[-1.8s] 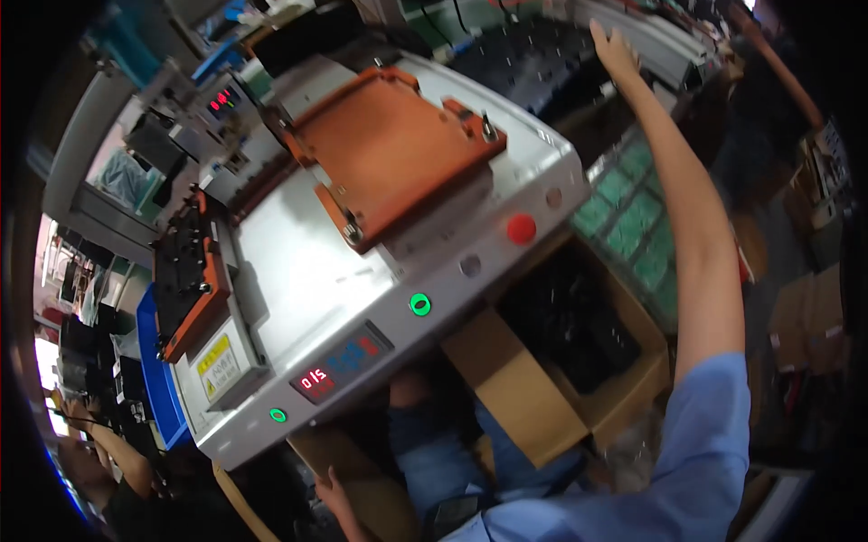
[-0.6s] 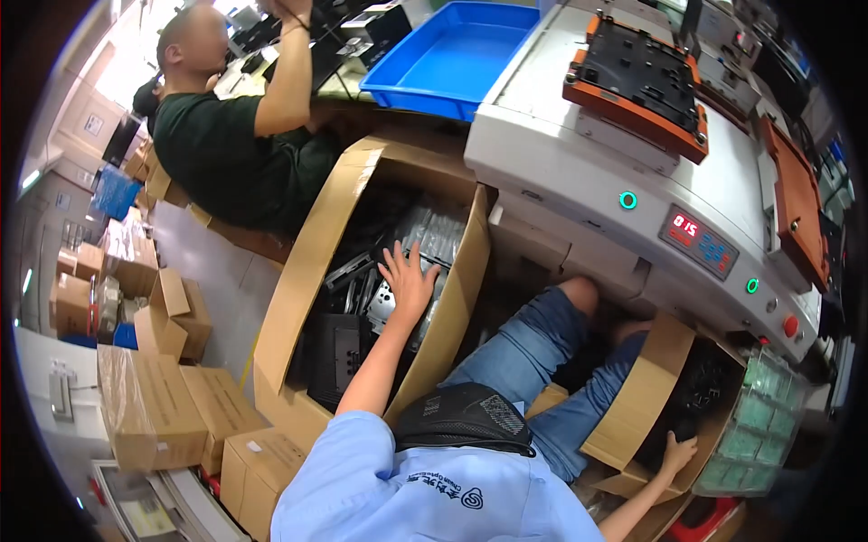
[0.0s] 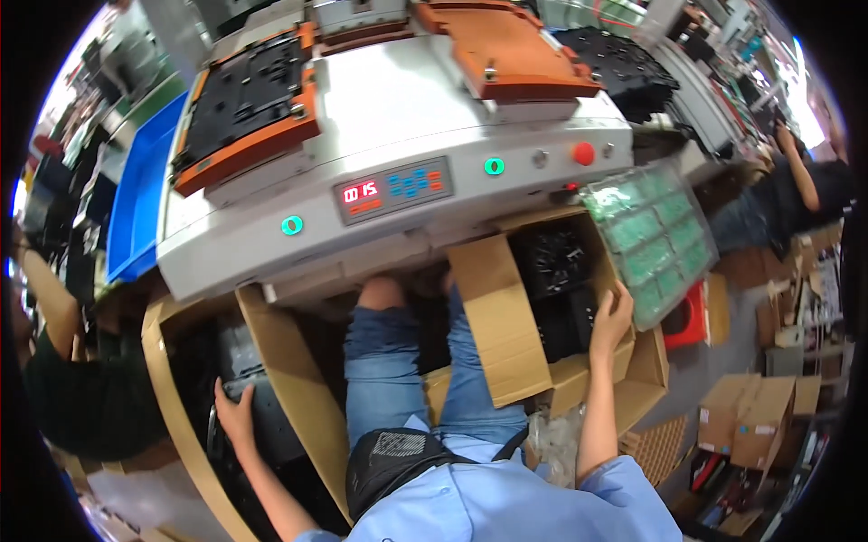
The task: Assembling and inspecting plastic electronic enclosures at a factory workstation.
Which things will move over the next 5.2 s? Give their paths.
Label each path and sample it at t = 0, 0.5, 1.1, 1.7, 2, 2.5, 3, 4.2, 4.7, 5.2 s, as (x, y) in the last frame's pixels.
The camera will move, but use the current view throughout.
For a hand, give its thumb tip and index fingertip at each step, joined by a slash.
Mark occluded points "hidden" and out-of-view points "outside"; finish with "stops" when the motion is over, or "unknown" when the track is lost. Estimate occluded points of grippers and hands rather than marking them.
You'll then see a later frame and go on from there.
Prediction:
black ribbed enclosure panel: (263, 417) (212, 391) (339, 399) (360, 375) (373, 364) (385, 360) (395, 361) (438, 340) (435, 328) (419, 370)
small black button insert: hidden (563, 261) (557, 246) (570, 240) (473, 319) (421, 330) (437, 340) hidden hidden hidden
small black cover plate: hidden hidden hidden hidden hidden hidden hidden (611, 306) (469, 307) hidden
left hand: (247, 389)/(217, 378) (165, 397)/(163, 384) (342, 312)/(369, 322) (363, 289)/(395, 290) (373, 276)/(410, 277) (381, 279)/(429, 275) (400, 283)/(445, 277) (418, 338)/(419, 319) (429, 341)/(423, 312) (396, 344)/(416, 329)
right hand: (611, 293)/(618, 283) (562, 261)/(568, 257) (555, 245)/(564, 247) (571, 241)/(579, 246) (473, 307)/(481, 297) (432, 334)/(438, 322) (436, 337)/(439, 332) (603, 323)/(633, 303) (461, 340)/(480, 291) (481, 402)/(457, 362)

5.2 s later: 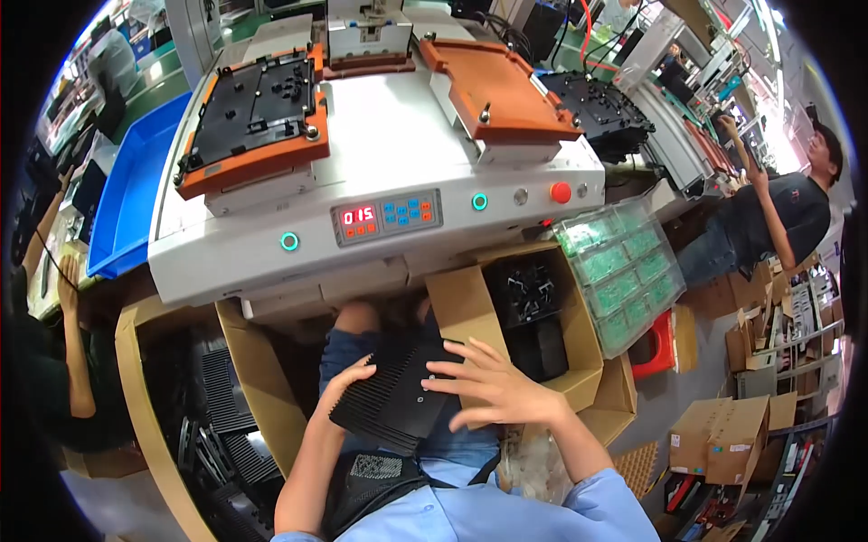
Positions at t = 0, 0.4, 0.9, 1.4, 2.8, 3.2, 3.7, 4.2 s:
black ribbed enclosure panel: (393, 393) (466, 285) (524, 60) (485, 72) (490, 40) stops
left hand: (371, 367)/(390, 353) (359, 346)/(405, 357) (267, 375)/(242, 340) (266, 377)/(251, 347) (262, 367)/(256, 352) stops
right hand: (456, 423)/(433, 384) (566, 267)/(560, 253) (582, 53)/(577, 56) (548, 77)/(559, 89) (578, 117)/(581, 120) (576, 130)/(587, 112) (448, 237)/(485, 200) (454, 231)/(485, 202)

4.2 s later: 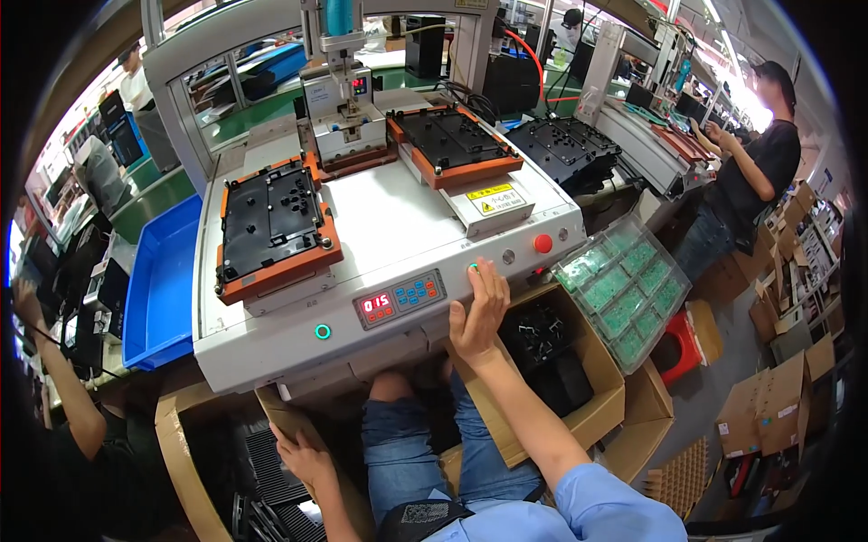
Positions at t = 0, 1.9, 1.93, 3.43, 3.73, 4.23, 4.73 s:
left hand: (305, 449)/(298, 434) (292, 432)/(281, 426) stops
right hand: (456, 301)/(477, 270) (520, 180)/(510, 186) stops

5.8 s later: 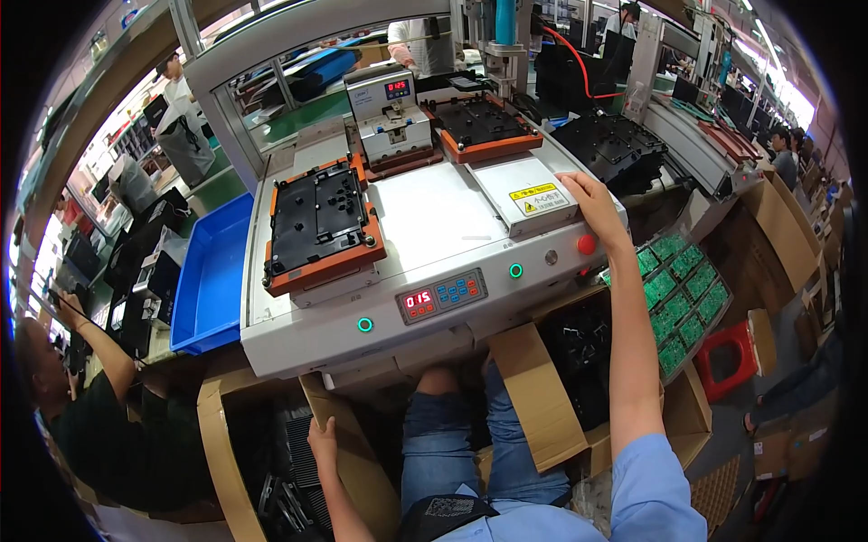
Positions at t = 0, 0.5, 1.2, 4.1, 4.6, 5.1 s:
right hand: (567, 180)/(558, 180) (567, 180)/(558, 181) (566, 180)/(557, 181) (567, 180)/(559, 180) (594, 185)/(593, 191) (385, 214)/(397, 200)

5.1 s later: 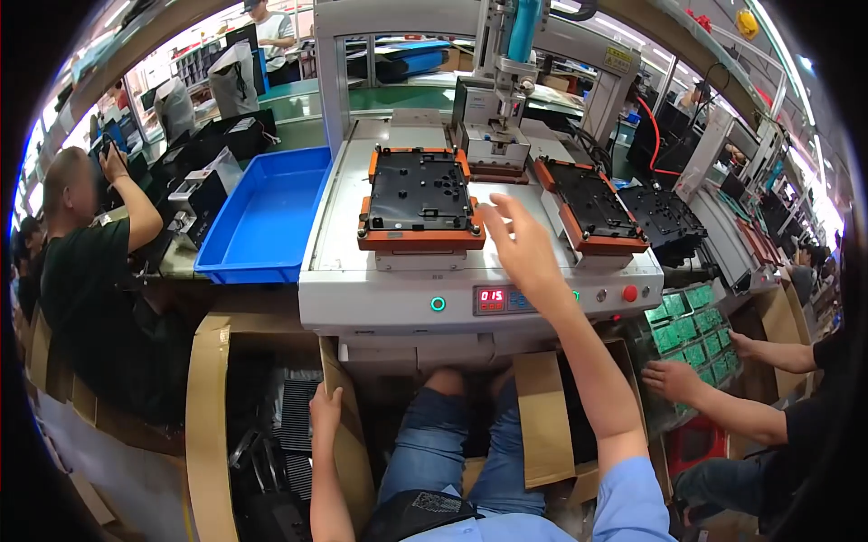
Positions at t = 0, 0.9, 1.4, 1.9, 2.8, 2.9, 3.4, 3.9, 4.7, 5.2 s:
black ribbed enclosure panel: (419, 191) (426, 197) (419, 188) (505, 165) (649, 211) (649, 210) (658, 212) stops
right hand: (491, 212)/(497, 205) (455, 144)/(468, 156) (436, 187)/(449, 193) (549, 173)/(539, 181) (680, 206)/(679, 215) (673, 208)/(676, 214) (625, 212)/(620, 217) (619, 202)/(617, 204) (595, 179)/(606, 192) (589, 187)/(612, 189)

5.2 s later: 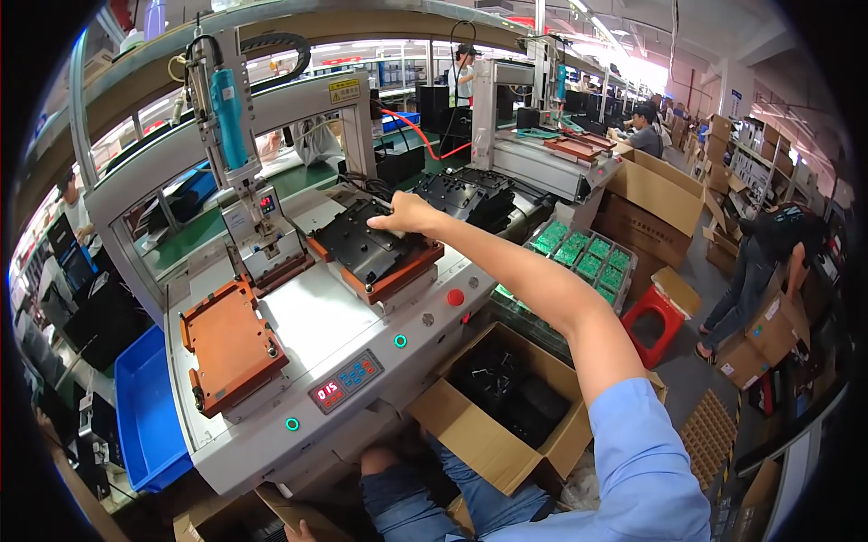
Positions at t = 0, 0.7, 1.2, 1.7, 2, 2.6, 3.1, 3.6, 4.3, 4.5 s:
black ribbed enclosure panel: (369, 241) (382, 213) (505, 163) (474, 182) (474, 182) hidden hidden hidden hidden hidden
left hand: (302, 519)/(287, 518) (302, 517)/(288, 516) (302, 523)/(285, 520) (299, 528)/(283, 522) (297, 523)/(283, 518) (297, 521)/(294, 516) (299, 517)/(278, 523) (297, 519)/(273, 528) (294, 518)/(271, 525) (287, 525)/(289, 526)
right hand: (369, 227)/(396, 210) (419, 193)/(421, 204) (528, 156)/(532, 164) (501, 164)/(515, 164) (509, 259)/(508, 252) (433, 459)/(423, 450) (429, 447)/(424, 442) (429, 451)/(424, 446) (431, 453)/(426, 448) (423, 458)/(422, 452)

